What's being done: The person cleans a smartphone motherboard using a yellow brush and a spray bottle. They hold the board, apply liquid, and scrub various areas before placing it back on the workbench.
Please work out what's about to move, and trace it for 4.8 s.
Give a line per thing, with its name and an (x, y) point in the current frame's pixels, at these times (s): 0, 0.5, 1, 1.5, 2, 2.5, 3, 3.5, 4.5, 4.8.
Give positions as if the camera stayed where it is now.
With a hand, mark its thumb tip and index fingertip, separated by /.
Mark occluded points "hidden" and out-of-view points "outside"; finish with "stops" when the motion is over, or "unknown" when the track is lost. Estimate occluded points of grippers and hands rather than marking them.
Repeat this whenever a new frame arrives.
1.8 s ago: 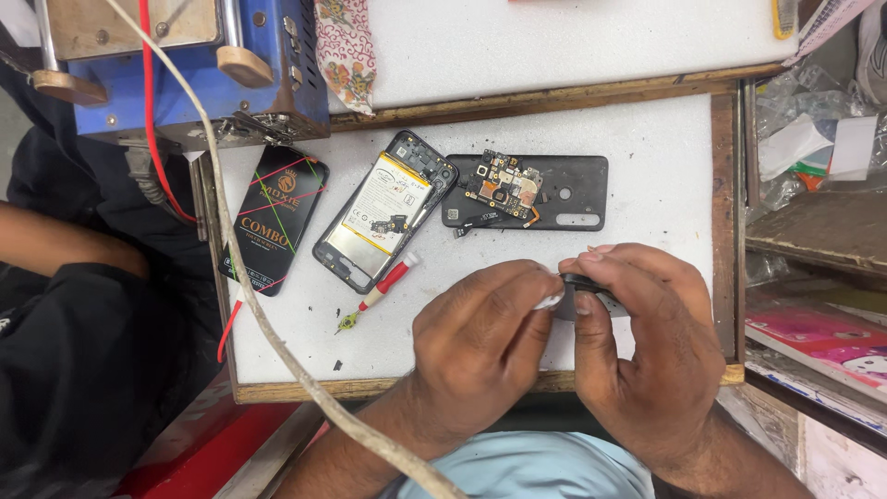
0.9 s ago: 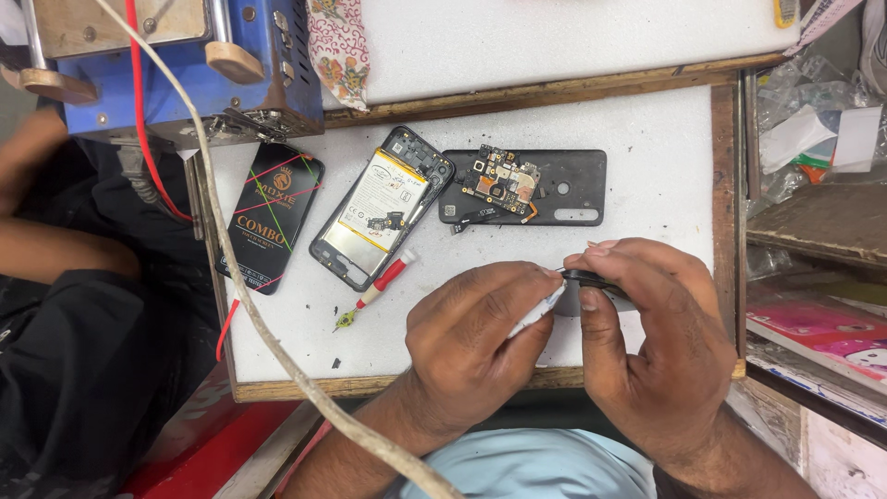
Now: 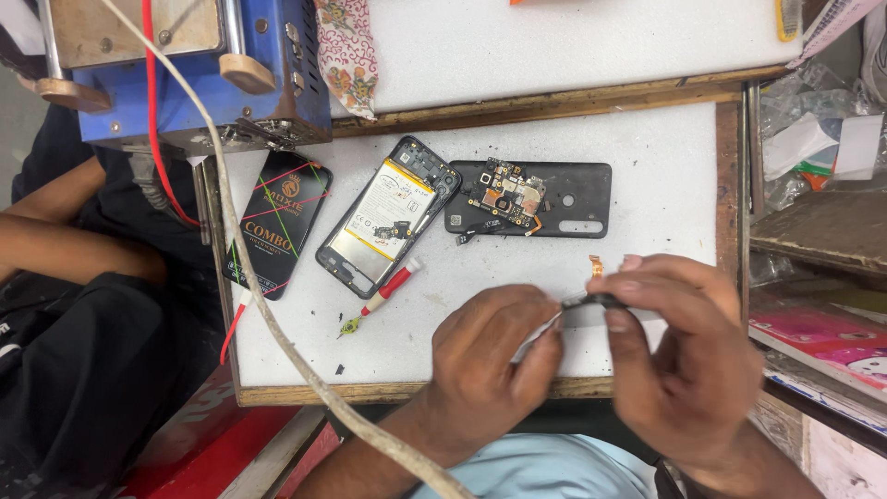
smartphone motherboard: (509, 194) (509, 194) (509, 194) (509, 194) (509, 194) (543, 195) (572, 279) (565, 275) (563, 294) (555, 295)
phone display assembly with metal back: (593, 302) (568, 376) (120, 168) outside outside outside outside outside (110, 21) (110, 21)
thin white plastic pry card: (538, 335) (418, 346) (294, 358) stops
left hand: (549, 327)/(549, 302) (495, 436)/(526, 366) (156, 274)/(101, 218) outside (520, 241)/(496, 159) (520, 227)/(529, 158) (514, 289)/(510, 231) (219, 38)/outside (521, 300)/(533, 273) (520, 290)/(528, 275)
right hand: (614, 304)/(635, 286) (647, 384)/(709, 369) (597, 306)/(608, 280) (629, 273)/(622, 250) (611, 272)/(605, 238) (600, 278)/(597, 243) (597, 281)/(584, 245) (592, 276)/(576, 241) (564, 298)/(554, 256) (560, 300)/(550, 260)

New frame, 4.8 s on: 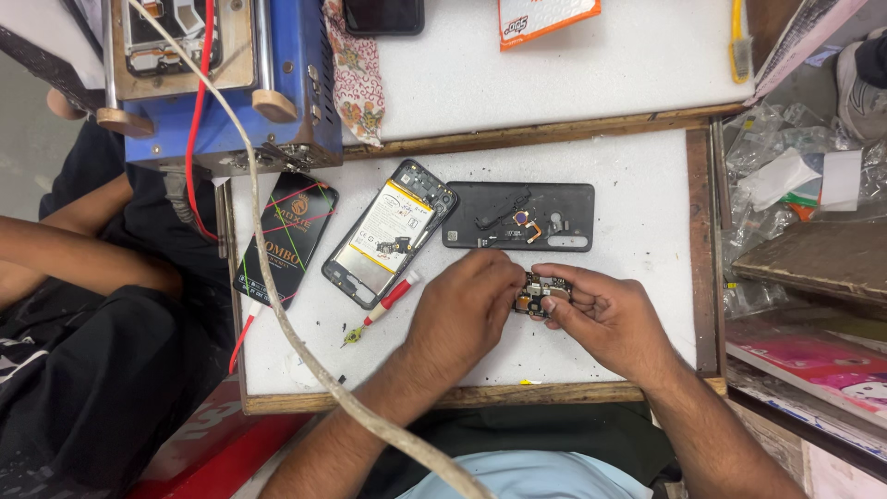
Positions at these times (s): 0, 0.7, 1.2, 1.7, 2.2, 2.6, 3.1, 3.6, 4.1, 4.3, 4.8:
smartphone motherboard: (541, 295) (548, 283) (549, 275) (559, 267) (565, 270) (568, 264) stops
left hand: (511, 294)/(517, 280) (512, 286)/(502, 268) (526, 276)/(519, 266) (522, 258)/(517, 234) (535, 271)/(542, 266) (534, 285)/(529, 243) (528, 271)/(516, 257) (527, 274)/(520, 250) (517, 280)/(533, 241) (512, 273)/(534, 239) (507, 240)/(501, 229)
right hand: (550, 307)/(541, 271) (561, 293)/(553, 255) (554, 297)/(553, 252) (571, 284)/(570, 240) (578, 279)/(570, 244) (582, 274)/(578, 236) stops

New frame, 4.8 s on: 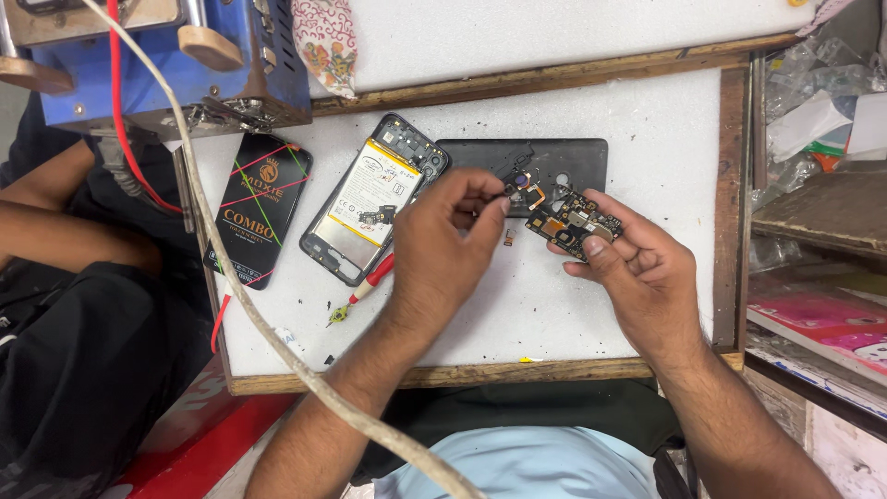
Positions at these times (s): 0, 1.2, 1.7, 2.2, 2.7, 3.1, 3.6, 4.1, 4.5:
smartphone motherboard: (575, 225) (576, 228) (574, 226) (585, 234) (595, 232) (573, 230) (575, 233) (569, 276) (554, 268)
small square silver-rimmed camera module: (504, 193) (483, 161) stops
left hand: (505, 205)/(498, 191) (538, 238)/(550, 222) (470, 160)/(478, 141) (566, 239)/(576, 205) (570, 244)/(577, 211) (484, 194)/(494, 165) (500, 259)/(502, 246) (520, 253)/(543, 251) (512, 284)/(520, 268)
right hand: (593, 242)/(592, 196) (588, 245)/(583, 201) (595, 238)/(592, 194) (590, 249)/(585, 207) (587, 248)/(576, 210) (601, 237)/(593, 195) (607, 238)/(596, 202) (590, 282)/(602, 290) (619, 260)/(608, 228)

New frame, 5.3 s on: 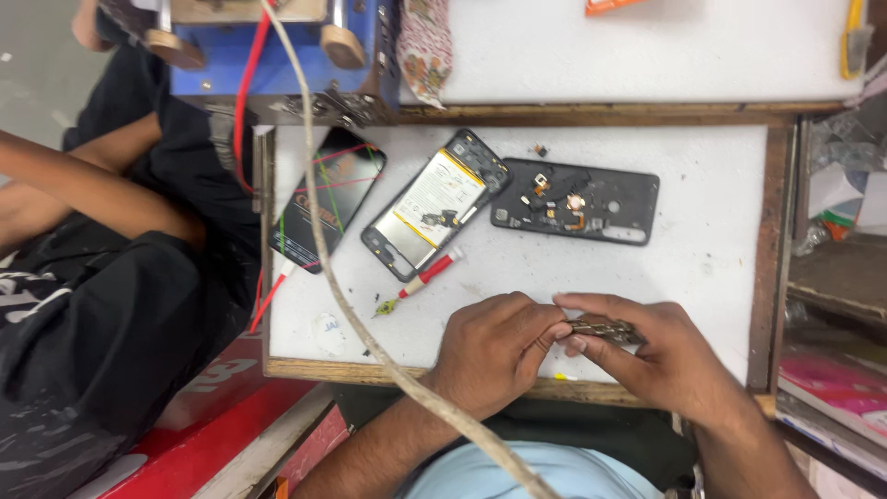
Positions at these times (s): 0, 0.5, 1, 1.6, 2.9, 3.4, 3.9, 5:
smartphone motherboard: (600, 328) (625, 293) (640, 288) (639, 289) (624, 293) (620, 299) stops
yellow brush: (854, 39) (854, 39) (854, 39) outside outside outside outside outside
left hand: (562, 331)/(554, 322) (359, 188)/(354, 173) (639, 107)/(643, 75) (825, 70)/(874, 39) outside unknown
right hand: (580, 351)/(568, 300) (629, 292)/(616, 256) (692, 264)/(637, 245) (692, 262)/(633, 245) (671, 267)/(622, 260) (673, 271)/(618, 269) stops

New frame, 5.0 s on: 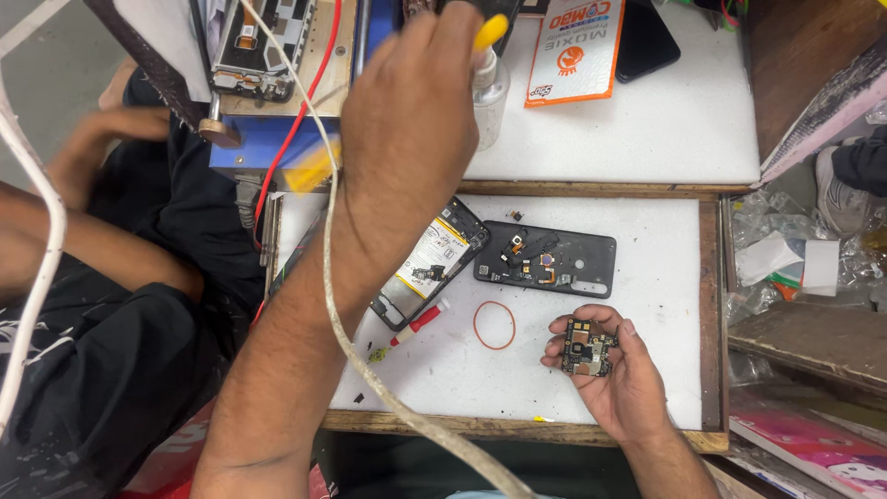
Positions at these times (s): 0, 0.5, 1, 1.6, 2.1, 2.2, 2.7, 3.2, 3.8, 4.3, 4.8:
smartphone motherboard: (588, 348) (589, 346) (592, 341) (578, 342) (582, 365) (593, 350) (590, 356) (586, 342) (571, 345) (563, 364) (566, 357)
yellow brush: (395, 104) (352, 57) (309, 11) (504, 356) (552, 354) (556, 351) (561, 331) (536, 366) (540, 377) (538, 350) (563, 345)
right hand: (629, 319)/(582, 316) (632, 318)/(583, 316) (631, 315)/(586, 312) (596, 328)/(580, 304) (615, 338)/(587, 299) (624, 341)/(598, 295) (624, 333)/(588, 290) (618, 331)/(591, 288) (621, 328)/(563, 302) (642, 326)/(542, 317) (639, 318)/(537, 317)

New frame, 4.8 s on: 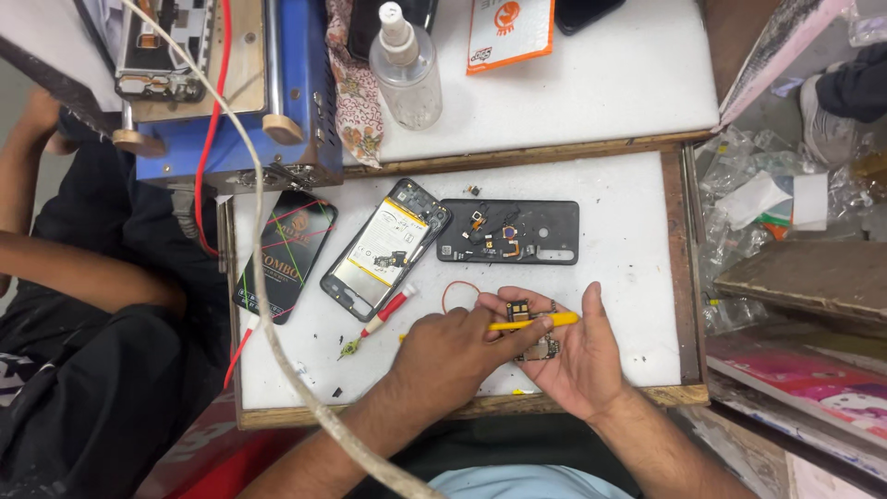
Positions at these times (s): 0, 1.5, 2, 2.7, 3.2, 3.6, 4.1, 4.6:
yellow brush: (513, 324) (508, 320) (504, 351) (530, 361) (524, 371) (520, 379) (511, 321) (499, 370)
left hand: (485, 349)/(527, 325) (482, 346)/(529, 318) (480, 393)/(527, 344) (526, 403)/(534, 337) (516, 408)/(533, 346) (513, 399)/(530, 338) (502, 390)/(507, 325) (501, 392)/(504, 326)
right hand: (601, 283)/(501, 295) (587, 278)/(496, 296) (601, 279)/(516, 279) (599, 290)/(523, 280) (596, 290)/(525, 276) (563, 294)/(531, 270) (550, 300)/(528, 270) (551, 299)/(527, 267)

